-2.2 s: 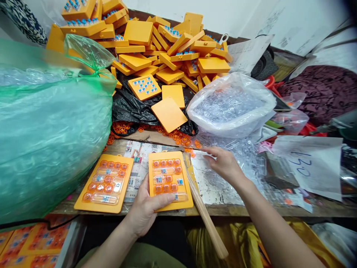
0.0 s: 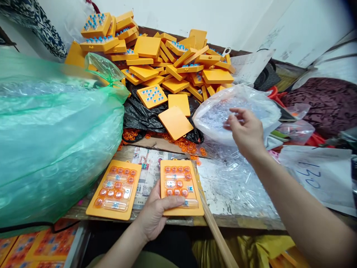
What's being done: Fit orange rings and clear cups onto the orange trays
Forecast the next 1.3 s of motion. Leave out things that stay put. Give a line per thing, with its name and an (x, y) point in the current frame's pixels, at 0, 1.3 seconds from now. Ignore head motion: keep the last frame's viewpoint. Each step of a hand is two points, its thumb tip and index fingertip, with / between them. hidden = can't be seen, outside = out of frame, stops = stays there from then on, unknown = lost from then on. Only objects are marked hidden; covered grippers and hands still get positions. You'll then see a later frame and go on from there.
orange tray with rings and clear cups: (181, 187) (182, 198)
left hand: (186, 200)/(175, 174) (185, 219)/(163, 188)
right hand: (231, 117)/(225, 110) (200, 202)/(205, 188)

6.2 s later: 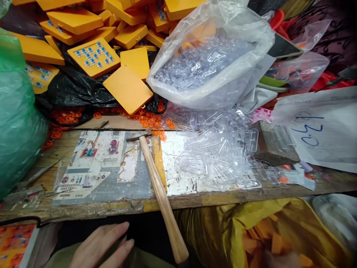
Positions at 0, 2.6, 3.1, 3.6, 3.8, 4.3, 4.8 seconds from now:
orange tray with blue squares: hidden (111, 165) (112, 166) (90, 182) (79, 176) (116, 170) (122, 171)
wooden-handled hammer: (160, 194) (160, 194) (160, 194) (160, 194) (159, 173) (156, 183) (164, 177)

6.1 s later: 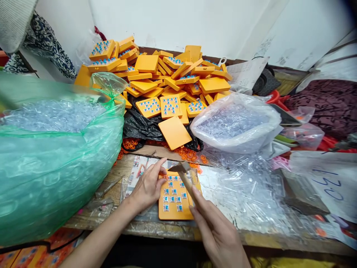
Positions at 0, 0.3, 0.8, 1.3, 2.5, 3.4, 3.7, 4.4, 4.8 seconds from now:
wooden-handled hammer: (199, 204) (199, 205) (232, 207) (224, 205) (218, 201) (218, 198) (212, 202) (230, 205) (229, 202)
left hand: (162, 177)/(167, 160) (162, 178)/(165, 160) (195, 169)/(198, 171) (159, 151)/(162, 153) unknown
right hand: (194, 211)/(188, 186) (193, 209)/(188, 188) (214, 200)/(223, 190) (208, 200)/(217, 189) (207, 201)/(218, 187) (211, 219)/(209, 197) (207, 213)/(205, 193) (214, 202)/(222, 189) (215, 203)/(222, 190)

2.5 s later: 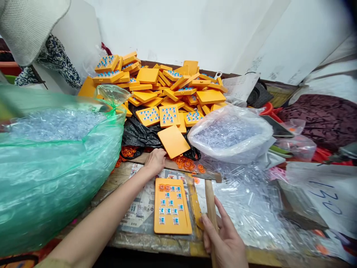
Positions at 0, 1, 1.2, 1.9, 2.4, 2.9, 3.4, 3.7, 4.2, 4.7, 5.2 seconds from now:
wooden-handled hammer: (211, 212) (208, 213) (202, 216) (218, 217) (217, 215) (211, 218) (217, 217) (220, 218) (219, 219) (214, 223) (216, 228)
right hand: (203, 212)/(215, 197) (207, 231)/(205, 208) (202, 225)/(200, 204) (210, 213)/(219, 200) (210, 215)/(219, 201) (209, 225)/(208, 205) (211, 219)/(219, 202) (212, 217)/(221, 201) (212, 216)/(221, 201) (207, 227)/(212, 208) (212, 241)/(209, 217)

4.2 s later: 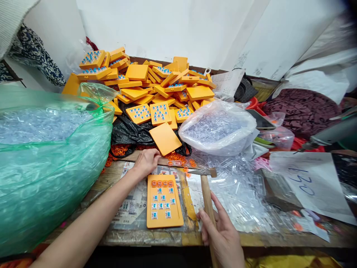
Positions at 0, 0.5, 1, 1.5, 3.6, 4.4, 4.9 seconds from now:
wooden-handled hammer: (209, 208) (204, 213) (205, 216) (207, 207) (196, 220) (205, 215) (205, 215)
left hand: (158, 156)/(160, 157) (169, 183)/(174, 169) (171, 190)/(176, 170) (150, 153)/(155, 152) (162, 193)/(166, 176) (158, 173)/(163, 171) (156, 204)/(159, 204)
right hand: (201, 206)/(211, 191) (197, 217)/(202, 199) (202, 229)/(199, 207) (199, 209)/(209, 194) (195, 232)/(193, 210) (198, 223)/(205, 204) unknown

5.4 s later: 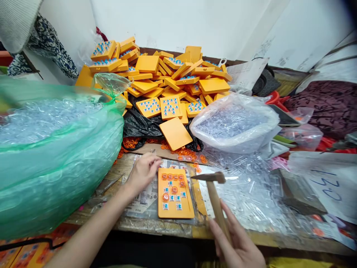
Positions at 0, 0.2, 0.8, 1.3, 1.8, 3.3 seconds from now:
wooden-handled hammer: (218, 212) (224, 207) (218, 218) (203, 225) (221, 206) (219, 219)
left hand: (161, 163)/(163, 165) (170, 148)/(168, 144) (173, 179)/(176, 169) (172, 199)/(174, 181) (161, 143)/(159, 139) (177, 198)/(181, 180)
right hand: (210, 219)/(216, 202) (215, 205)/(227, 191) (213, 223)/(218, 203) (207, 244)/(202, 215) (211, 203)/(223, 188) (215, 223)/(220, 203)

